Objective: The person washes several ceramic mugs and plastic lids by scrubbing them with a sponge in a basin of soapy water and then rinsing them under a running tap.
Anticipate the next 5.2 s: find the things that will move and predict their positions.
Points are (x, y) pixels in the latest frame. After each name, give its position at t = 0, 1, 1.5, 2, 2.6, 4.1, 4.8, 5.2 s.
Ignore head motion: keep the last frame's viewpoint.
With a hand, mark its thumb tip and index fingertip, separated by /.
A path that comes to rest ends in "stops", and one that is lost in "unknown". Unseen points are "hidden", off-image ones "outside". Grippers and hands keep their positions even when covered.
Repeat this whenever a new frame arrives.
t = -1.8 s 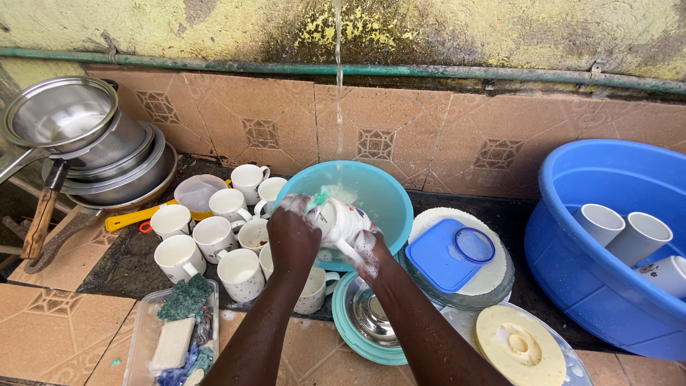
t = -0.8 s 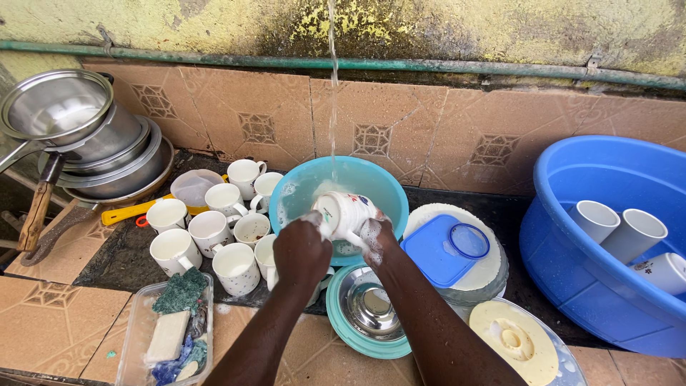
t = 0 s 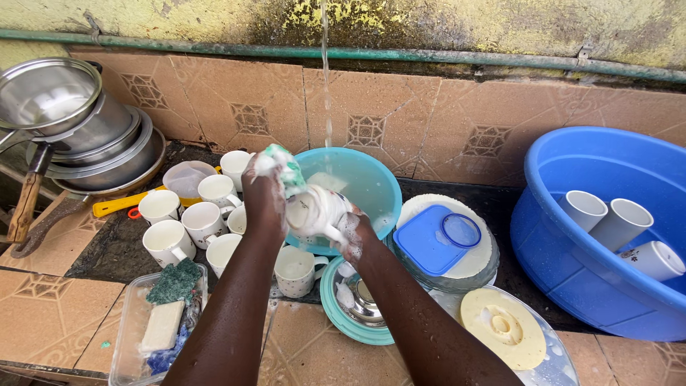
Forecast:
white mug with flower print: (318, 212) (329, 207) (327, 209) (333, 203) (324, 216) (335, 203) (335, 201) (321, 216)
green soapy sponge: (284, 169) (323, 212) (299, 188) (307, 190) (297, 193) (316, 215) (318, 200) (277, 213)
left hand: (275, 167)/(282, 160) (318, 232)/(317, 208) (299, 205)/(294, 178) (311, 224)/(323, 200) (285, 204)/(290, 184) (320, 235)/(308, 207) (321, 220)/(305, 200) (274, 201)/(272, 204)
right hand: (326, 201)/(316, 194) (331, 200)/(321, 196) (332, 199)/(325, 193) (332, 196)/(325, 190) (327, 208)/(319, 199) (322, 201)/(320, 185) (343, 204)/(347, 187) (338, 211)/(336, 192)

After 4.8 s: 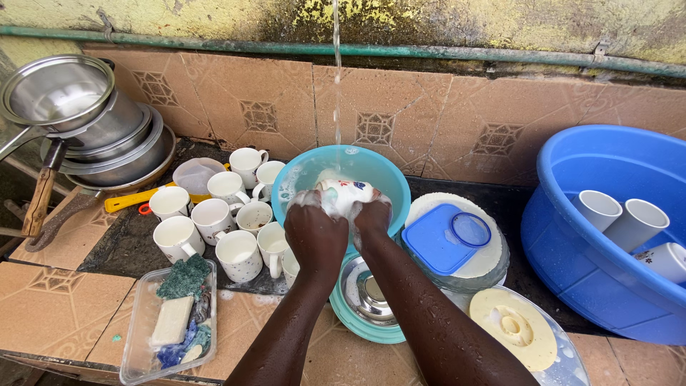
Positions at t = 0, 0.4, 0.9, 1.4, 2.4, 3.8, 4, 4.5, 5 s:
white mug with flower print: (345, 198) (332, 213) (336, 217) (351, 214) (333, 218) (350, 213) (358, 208) (338, 199) (346, 201)
green soapy sponge: (330, 197) (287, 210) (282, 206) (347, 228) (293, 163) (327, 189) (347, 214) (302, 183) (327, 193)
left hand: (333, 217)/(317, 198) (285, 198)/(283, 201) (280, 203)/(280, 186) (328, 228)/(336, 207) (300, 163)/(290, 141) (317, 202)/(324, 177) (331, 217)/(342, 198) (297, 203)/(299, 178) (314, 201)/(320, 172)
right hand: (353, 202)/(358, 184) (349, 209)/(347, 190) (360, 206)/(349, 199) (359, 210)/(344, 206) (355, 207)/(346, 201) (363, 197)/(352, 191) (364, 195)/(353, 190) (365, 183)/(351, 178) (357, 188)/(344, 182)

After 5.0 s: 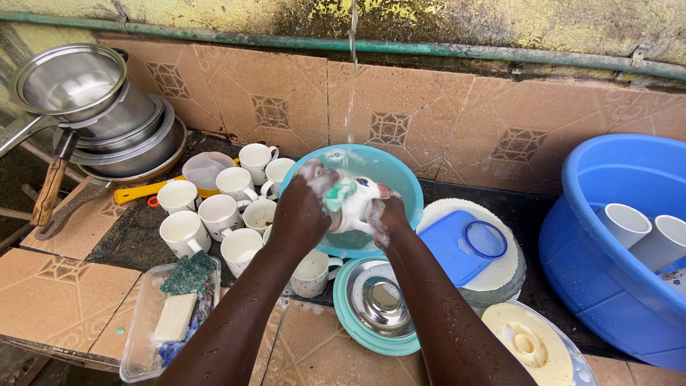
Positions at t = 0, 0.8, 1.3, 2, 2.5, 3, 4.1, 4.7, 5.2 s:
white mug with flower print: (356, 203) (342, 204) (338, 213) (338, 206) (338, 193) (345, 198) (346, 207) (327, 204) (334, 206)
green soapy sponge: (337, 194) (325, 221) (309, 210) (293, 199) (290, 183) (294, 171) (316, 193) (288, 186) (309, 168)
left hand: (323, 202)/(331, 172) (317, 233)/(318, 203) (308, 223)/(300, 197) (293, 208)/(292, 205) (294, 193)/(299, 186) (300, 176)/(292, 167) (313, 206)/(311, 180) (291, 191)/(292, 182) (313, 188)/(301, 154)
right hand: (368, 190)/(355, 183) (337, 209)/(325, 203) (335, 215)/(325, 209) (357, 194)/(350, 186) (356, 192)/(359, 164) (357, 196)/(354, 176) (359, 189)/(352, 182) (341, 205)/(329, 196) (352, 198)/(336, 192)

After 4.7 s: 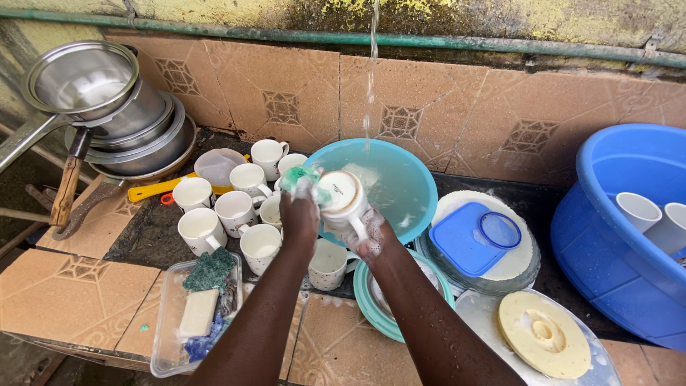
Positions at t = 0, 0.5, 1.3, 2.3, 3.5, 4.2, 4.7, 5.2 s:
white mug with flower print: (343, 200) (350, 202) (385, 185) (379, 187) (338, 216) (334, 209) (334, 198) (346, 212)
green soapy sponge: (304, 183) (330, 164) (428, 188) (406, 183) (418, 187) (394, 187) (376, 186) (348, 188)
left hand: (308, 188)/(308, 180) (331, 185)/(318, 151) (413, 195)/(401, 186) (394, 192)/(385, 163) (414, 197)/(397, 196) (397, 197)/(388, 179) (375, 212)/(367, 193) (335, 207)/(325, 189)
right hand: (357, 201)/(344, 193) (368, 195)/(352, 189) (406, 186)/(390, 182) (389, 188)/(366, 183) (371, 206)/(357, 204) (375, 196)/(361, 192) (367, 199)/(348, 193) (348, 209)/(338, 195)

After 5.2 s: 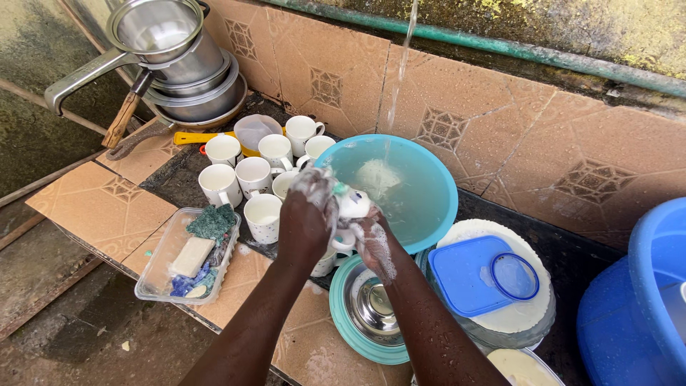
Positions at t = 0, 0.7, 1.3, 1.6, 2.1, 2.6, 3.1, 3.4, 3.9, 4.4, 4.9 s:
white mug with flower print: (347, 209) (336, 208) (347, 201) (341, 213) (343, 219) (256, 221) (308, 187) (386, 173) (401, 173) (404, 173) (390, 177)
green soapy sponge: (336, 187) (339, 170) (330, 170) (321, 170) (331, 180) (194, 222) (184, 246) stops
left hand: (330, 201)/(326, 181) (329, 171)/(326, 159) (329, 187)/(317, 162) (323, 188)/(310, 174) (330, 207)/(319, 199) (209, 228)/(202, 235) (276, 174)/(269, 170) (367, 121)/(373, 118) (411, 124)/(420, 130) (402, 132)/(407, 138) (402, 125)/(402, 131)
right hand: (349, 207)/(345, 190) (350, 214)/(341, 203) (353, 201)/(343, 189) (343, 208)/(335, 196) (334, 209)/(330, 196) (260, 215)/(256, 203) (307, 185)/(307, 177) (388, 153)/(385, 144) (414, 159)/(405, 149) (416, 164)/(406, 153) (409, 167)/(399, 155)

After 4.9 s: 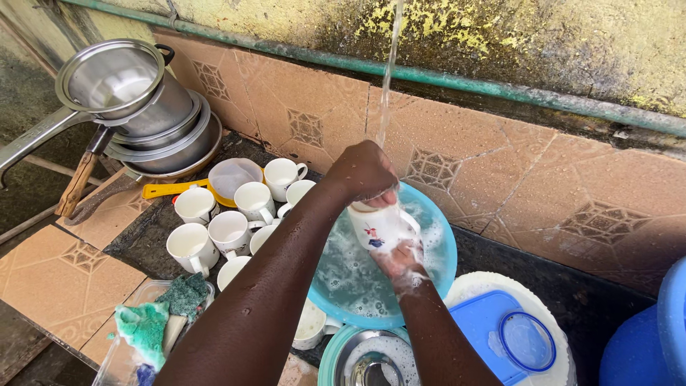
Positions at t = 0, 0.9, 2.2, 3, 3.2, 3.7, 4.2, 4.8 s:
white mug with flower print: (379, 224) (364, 224) (385, 219) (374, 214) (365, 222) (370, 229) (379, 232) (381, 229)
left hand: (389, 176)/(389, 182) (399, 175)/(405, 181) (389, 166)/(379, 161) (368, 208)/(372, 203) (353, 216)/(361, 212) (357, 217)/(366, 215) (366, 213)/(374, 209) (369, 220)/(376, 213)
right hand: (400, 213)/(389, 198) (374, 203)/(368, 199) (415, 211)/(391, 200) (358, 238)/(367, 217) (367, 215)/(365, 216) (349, 170)/(344, 182) (358, 174)/(371, 178) (367, 183)/(365, 182)

